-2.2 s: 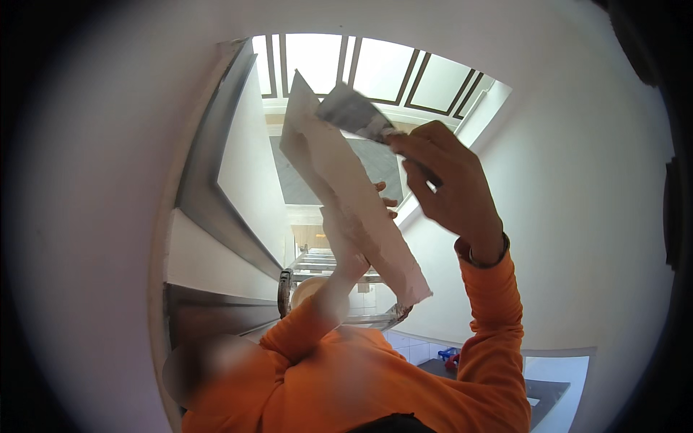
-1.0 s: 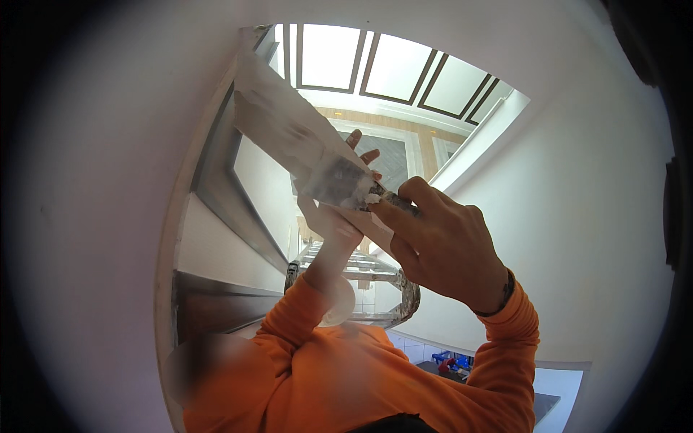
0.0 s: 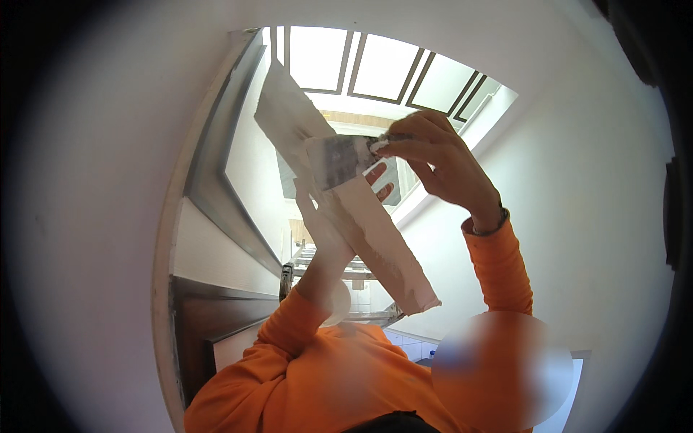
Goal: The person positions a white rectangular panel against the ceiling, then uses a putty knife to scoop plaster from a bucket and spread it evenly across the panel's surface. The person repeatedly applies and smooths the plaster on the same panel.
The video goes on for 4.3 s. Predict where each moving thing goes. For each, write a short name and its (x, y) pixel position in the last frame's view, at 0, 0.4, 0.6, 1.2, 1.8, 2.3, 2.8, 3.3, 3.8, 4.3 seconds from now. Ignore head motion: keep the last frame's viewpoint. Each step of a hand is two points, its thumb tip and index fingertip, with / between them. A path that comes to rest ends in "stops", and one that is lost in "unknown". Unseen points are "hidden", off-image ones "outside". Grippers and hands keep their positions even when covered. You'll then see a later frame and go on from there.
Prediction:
plaster-coated rectangular panel: (340, 191) (344, 190) (340, 194) (336, 181) (332, 176) (323, 180) (309, 180) (296, 173) (290, 167) (303, 160)
metal putty knife: (362, 154) (362, 134) (372, 131) (355, 84) (319, 91) (320, 131) (328, 157) (337, 183) (358, 206) (394, 227)
left hand: (292, 181)/(344, 148) (298, 186)/(355, 160) (295, 186)/(350, 162) (298, 186)/(346, 159) (302, 189)/(344, 161) (286, 188)/(322, 158) (269, 185)/(307, 151) (250, 182)/(288, 145) (236, 171)/(274, 128) (222, 136)/(267, 105)
right hand: (402, 153)/(382, 150) (388, 129)/(379, 130) (398, 126)/(388, 128) (396, 122)/(379, 98) (363, 137)/(339, 108) (367, 179)/(343, 153) (365, 200)/(345, 176) (369, 222)/(352, 203) (386, 238)/(370, 222) (421, 261)/(408, 244)

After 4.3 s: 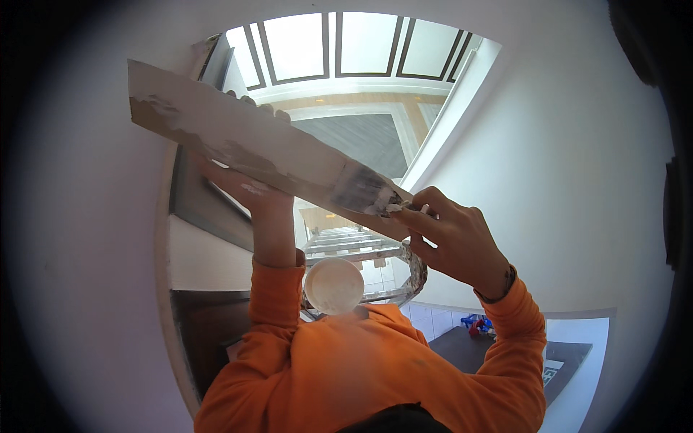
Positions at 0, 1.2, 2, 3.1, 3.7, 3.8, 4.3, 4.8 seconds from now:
plaster-coated rectangular panel: (273, 149) (292, 153) (340, 175) (341, 164) (343, 166) (336, 166) (320, 164) (314, 168)
metal putty knife: (381, 199) (449, 210) (357, 100) (326, 55) (327, 0) (334, 2) (299, 93) (300, 107)
left hand: (192, 145)/(225, 105) (225, 151)/(262, 114) (303, 186)/(358, 163) (300, 190)/(366, 168) (306, 188)/(363, 167) (298, 190)/(353, 165) (294, 181)/(333, 159) (287, 188)/(325, 156)
right hand: (417, 231)/(398, 215) (471, 241)/(460, 224) (403, 113)/(379, 96) (393, 44)/(350, 45) (388, 15)/outside (392, 27)/(359, 6) (359, 120)/(324, 99) (347, 149)/(323, 124)

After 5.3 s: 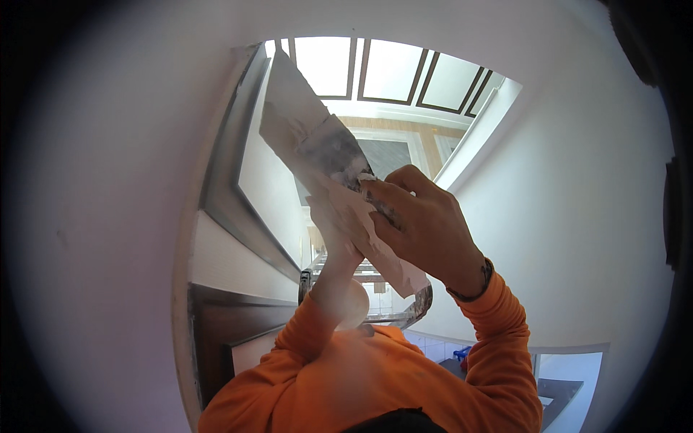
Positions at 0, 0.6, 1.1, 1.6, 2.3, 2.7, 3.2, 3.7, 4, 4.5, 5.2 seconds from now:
plaster-coated rectangular panel: (336, 181) (326, 173) (351, 175) (333, 169) (326, 173) (337, 192) (343, 202) (369, 200) (379, 197) (385, 191) (375, 182)
metal putty knife: (353, 169) (383, 200) (371, 141) (378, 187) (410, 234) (455, 220) (433, 219) (405, 156) (403, 114) (398, 80) (425, 49)
left hand: (297, 199)/(332, 172) (290, 183)/(334, 151) (313, 188)/(346, 161) (297, 181)/(338, 157) (272, 176)/(315, 142) (277, 166)/(315, 144) (287, 177)/(323, 153) (325, 195)/(372, 175) (339, 200)/(388, 183) (355, 201)/(402, 194) (376, 198)/(389, 184)
right hand: (380, 216)/(370, 187) (408, 239)/(400, 214) (402, 196)/(387, 157) (404, 234)/(393, 200) (431, 268)/(422, 243) (464, 248)/(458, 223) (449, 242)/(442, 221) (440, 182)/(424, 162) (441, 116)/(416, 97) (436, 65)/(409, 61) (458, 78)/(442, 52)

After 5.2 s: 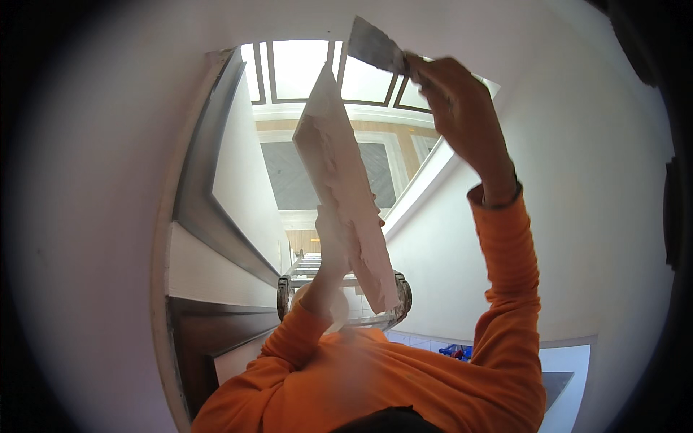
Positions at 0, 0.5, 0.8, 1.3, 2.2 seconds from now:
plaster-coated rectangular panel: (345, 191) (343, 180) (344, 182) (338, 184) (329, 181)
metal putty knife: (392, 57) (358, 123) (360, 115) (350, 152) (355, 200)
left hand: (346, 206)/(360, 191) (318, 200)/(355, 183) (311, 199)/(354, 182) (321, 202)/(336, 185) (301, 187)/(336, 171)
right hand: (425, 85)/(409, 60) (391, 162)/(372, 136) (392, 150)/(376, 125) (370, 200)/(363, 165) (389, 235)/(376, 208)

